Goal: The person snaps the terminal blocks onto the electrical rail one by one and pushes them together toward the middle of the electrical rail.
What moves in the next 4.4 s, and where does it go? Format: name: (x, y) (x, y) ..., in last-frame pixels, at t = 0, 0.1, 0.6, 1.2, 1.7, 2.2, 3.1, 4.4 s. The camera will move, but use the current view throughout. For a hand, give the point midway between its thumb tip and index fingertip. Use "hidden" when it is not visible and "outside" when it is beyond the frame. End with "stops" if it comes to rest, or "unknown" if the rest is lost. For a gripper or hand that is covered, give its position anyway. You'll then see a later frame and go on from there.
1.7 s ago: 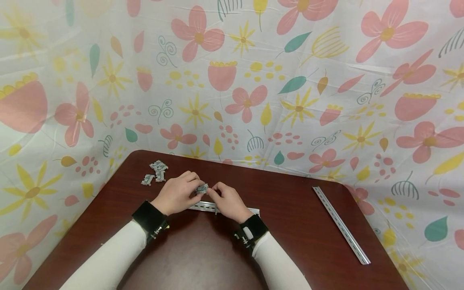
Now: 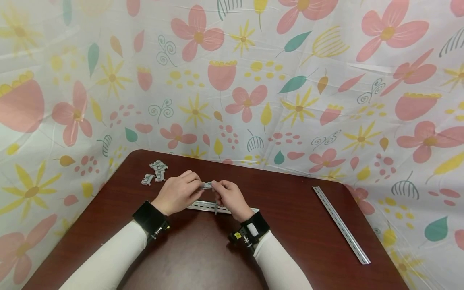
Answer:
gray terminal block: (207, 185) (207, 185) (206, 180) (208, 176) (212, 179) (213, 181) (215, 183) (224, 186)
left hand: (210, 189) (209, 188) (207, 184) (210, 180) (213, 183) (214, 186) (215, 188) (209, 208)
right hand: (220, 187) (219, 187) (221, 185) (222, 182) (221, 183) (221, 186) (224, 187) (237, 188)

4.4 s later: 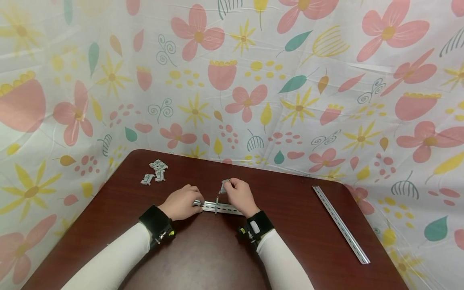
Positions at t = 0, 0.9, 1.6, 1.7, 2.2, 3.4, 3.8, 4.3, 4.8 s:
gray terminal block: (224, 186) (224, 200) (223, 204) (223, 205) (221, 206) stops
right hand: (237, 188) (234, 200) (233, 203) (232, 204) (231, 206) (230, 207) stops

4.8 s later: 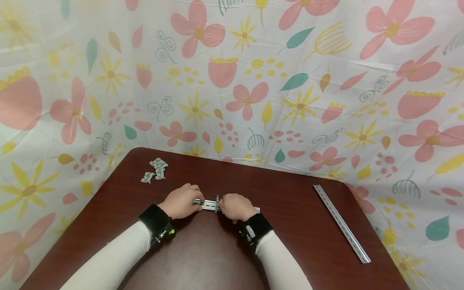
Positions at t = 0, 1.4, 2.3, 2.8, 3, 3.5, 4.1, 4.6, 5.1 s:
gray terminal block: (147, 177) (147, 177) (152, 174) (150, 175) (151, 176) (150, 177) (153, 173) (158, 169) (169, 170)
left hand: (210, 207) (186, 183) (163, 176) (159, 178) (157, 178) (156, 178) (159, 176) (164, 171) (176, 169)

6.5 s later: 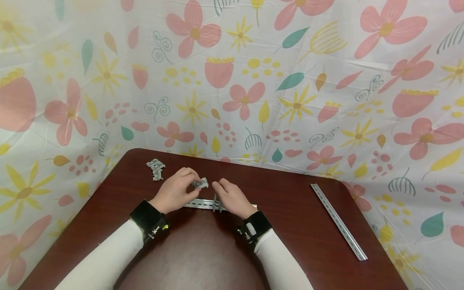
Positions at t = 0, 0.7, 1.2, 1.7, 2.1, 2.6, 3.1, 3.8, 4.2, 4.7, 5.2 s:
gray terminal block: (201, 184) (205, 187) (209, 184) (208, 185) (207, 184) (211, 176) (213, 176) (216, 177) (219, 176) (228, 182) (228, 189)
left hand: (207, 187) (212, 191) (212, 190) (210, 191) (210, 187) (212, 181) (213, 181) (215, 182) (214, 186) (210, 200) (208, 206)
right hand: (222, 188) (218, 192) (221, 188) (220, 189) (221, 186) (222, 182) (222, 181) (225, 181) (229, 180) (238, 184) (235, 188)

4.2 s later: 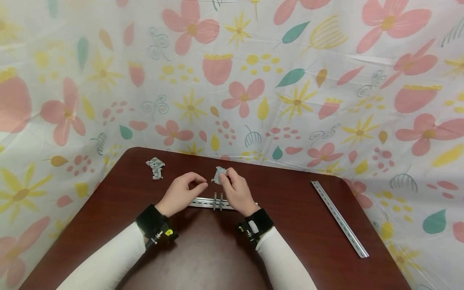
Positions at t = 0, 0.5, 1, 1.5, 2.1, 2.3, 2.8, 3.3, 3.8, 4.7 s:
gray terminal block: (219, 175) (228, 181) (228, 187) (227, 192) (226, 195) (226, 195) (225, 197) (224, 200) stops
left hand: (213, 185) (210, 199) (208, 205) stops
right hand: (229, 179) (238, 183) (235, 187) (236, 188) (235, 192) (235, 193) (233, 195) (232, 197) (232, 199) (233, 203)

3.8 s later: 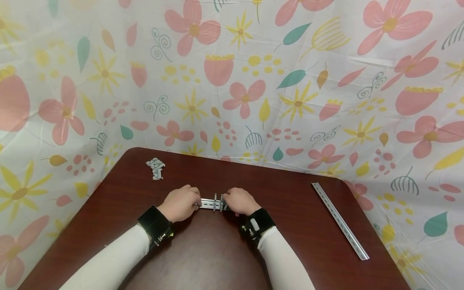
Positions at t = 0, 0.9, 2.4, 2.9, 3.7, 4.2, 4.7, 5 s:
left hand: (205, 207) (205, 207) (205, 207) (208, 207) (221, 210) stops

